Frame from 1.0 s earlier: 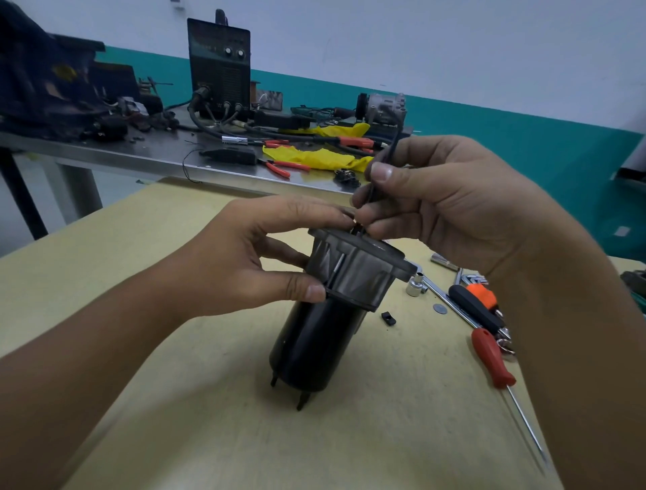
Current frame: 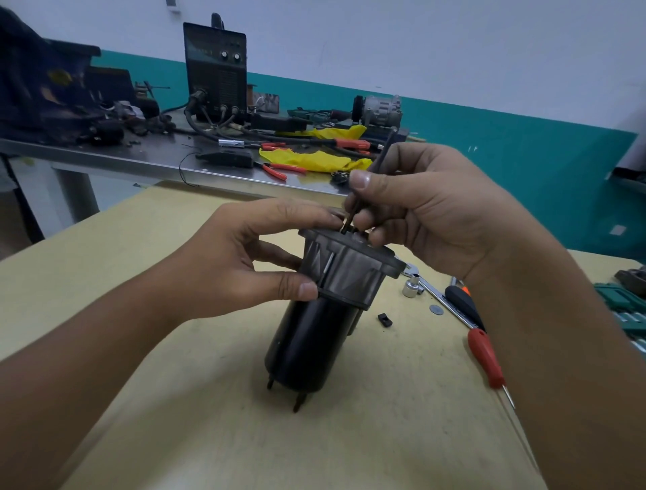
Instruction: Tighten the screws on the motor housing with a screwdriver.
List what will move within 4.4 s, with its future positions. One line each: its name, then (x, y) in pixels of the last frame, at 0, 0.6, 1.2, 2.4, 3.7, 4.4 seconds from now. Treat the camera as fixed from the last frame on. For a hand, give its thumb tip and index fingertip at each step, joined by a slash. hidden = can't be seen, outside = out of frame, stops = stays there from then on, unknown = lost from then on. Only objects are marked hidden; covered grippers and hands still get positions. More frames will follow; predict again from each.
black and silver starter motor: (325, 308) (326, 308) (331, 307) (355, 316) (273, 247) (316, 291)
black hex key: (368, 180) (364, 179) (363, 171) (424, 207) (418, 373) (376, 393)
left hand: (314, 286)/(334, 217) (315, 284)/(333, 220) (351, 240)/(345, 222) (401, 357)/(376, 246) (264, 247)/(298, 236) (320, 312)/(336, 253)
right hand: (353, 187)/(362, 182) (349, 184)/(356, 184) (339, 188)/(362, 116) (422, 149)/(431, 152) (387, 312)/(392, 311) (339, 327)/(339, 275)

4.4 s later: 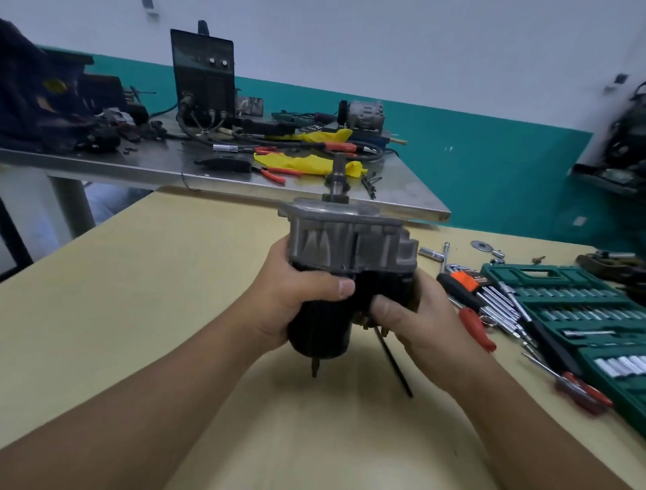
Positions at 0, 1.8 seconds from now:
black and silver starter motor: (343, 278) (317, 266)
left hand: (351, 292)/(353, 246) (317, 238)/(385, 265)
right hand: (371, 301)/(357, 265) (425, 258)/(410, 255)

